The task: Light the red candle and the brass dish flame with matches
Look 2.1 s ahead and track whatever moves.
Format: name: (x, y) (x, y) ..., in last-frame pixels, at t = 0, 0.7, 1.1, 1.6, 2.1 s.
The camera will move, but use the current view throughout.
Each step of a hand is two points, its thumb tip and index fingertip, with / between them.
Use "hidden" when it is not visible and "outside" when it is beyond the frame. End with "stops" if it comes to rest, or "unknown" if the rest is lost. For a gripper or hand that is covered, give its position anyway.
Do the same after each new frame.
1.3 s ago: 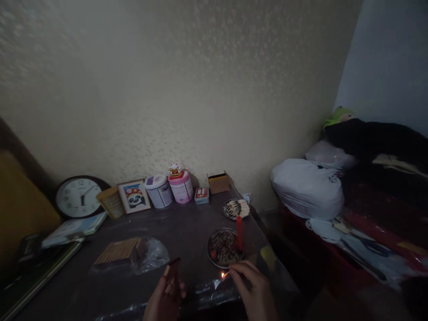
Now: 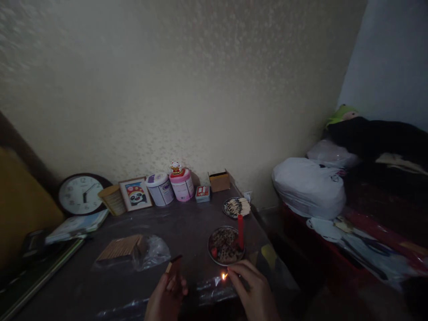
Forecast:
small brown matchbox: (175, 266) (173, 265) (169, 263) (165, 261) (165, 262)
wooden matchstick: (227, 273) (226, 270) (221, 251) (220, 246) (218, 245)
left hand: (172, 268)/(176, 266) (174, 269)/(173, 268) (163, 267)/(169, 271) (162, 266)/(167, 266) (160, 267)/(166, 268)
right hand: (231, 271)/(224, 272) (231, 268)/(225, 269) (229, 250)/(226, 251) (226, 246)/(224, 247) (224, 246)/(222, 248)

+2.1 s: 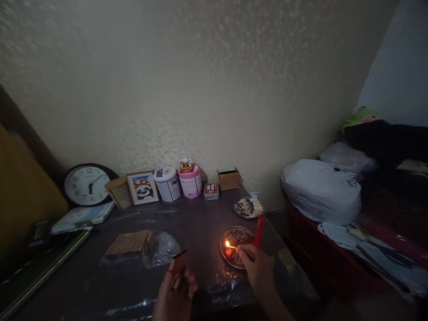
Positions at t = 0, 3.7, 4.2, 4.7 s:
wooden matchstick: (233, 247) (265, 224) (260, 269) (277, 263)
right hand: (239, 248)/(237, 250) (273, 230)/(271, 236) (285, 252)/(286, 273) (283, 259)/(290, 272)

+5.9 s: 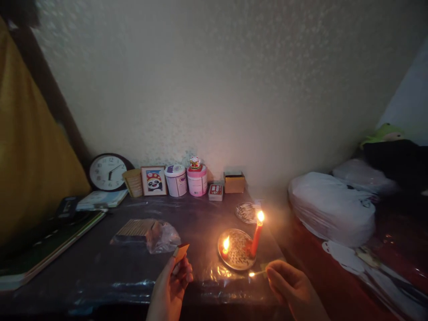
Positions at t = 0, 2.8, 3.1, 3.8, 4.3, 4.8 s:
small brown matchbox: (181, 253) (177, 242) (166, 249) (139, 257) (223, 315) outside
left hand: (176, 256)/(182, 255) (171, 245)/(176, 249) (160, 251)/(169, 252) (140, 258)/(145, 265) (229, 320)/(222, 315) outside
right hand: (262, 268)/(267, 284) (278, 202)/(277, 211) (277, 254)/(274, 270) outside (233, 306)/outside outside

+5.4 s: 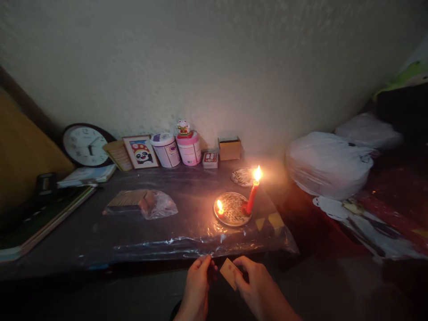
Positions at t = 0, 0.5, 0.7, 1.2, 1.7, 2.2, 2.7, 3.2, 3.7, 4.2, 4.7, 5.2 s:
small brown matchbox: (229, 273) (227, 275) (227, 271) (229, 257) (229, 253) (229, 253) (234, 246) (236, 242) (235, 252) (231, 260) (248, 272) (224, 249)
wooden matchstick: hidden hidden hidden hidden hidden hidden hidden hidden hidden hidden (252, 242) (243, 256)
left hand: (211, 256)/(212, 261) (213, 257)/(213, 263) (213, 258)/(215, 261) (230, 262)/(224, 248) (234, 261)/(227, 248) (231, 261)/(226, 249) (229, 259)/(224, 244) (227, 254)/(220, 237) (231, 260)/(225, 243) (235, 269)/(236, 252) (237, 271)/(235, 250) (212, 247)/(209, 232)
right hand: (234, 268)/(229, 275) (233, 270)/(227, 276) (233, 265)/(226, 272) (238, 247)/(239, 246) (237, 245)/(239, 249) (234, 247)/(234, 252) (241, 237)/(241, 249) (245, 234)/(247, 232) (240, 247)/(232, 243) (235, 260)/(229, 263) (250, 230)/(247, 240) (241, 244)/(240, 254)

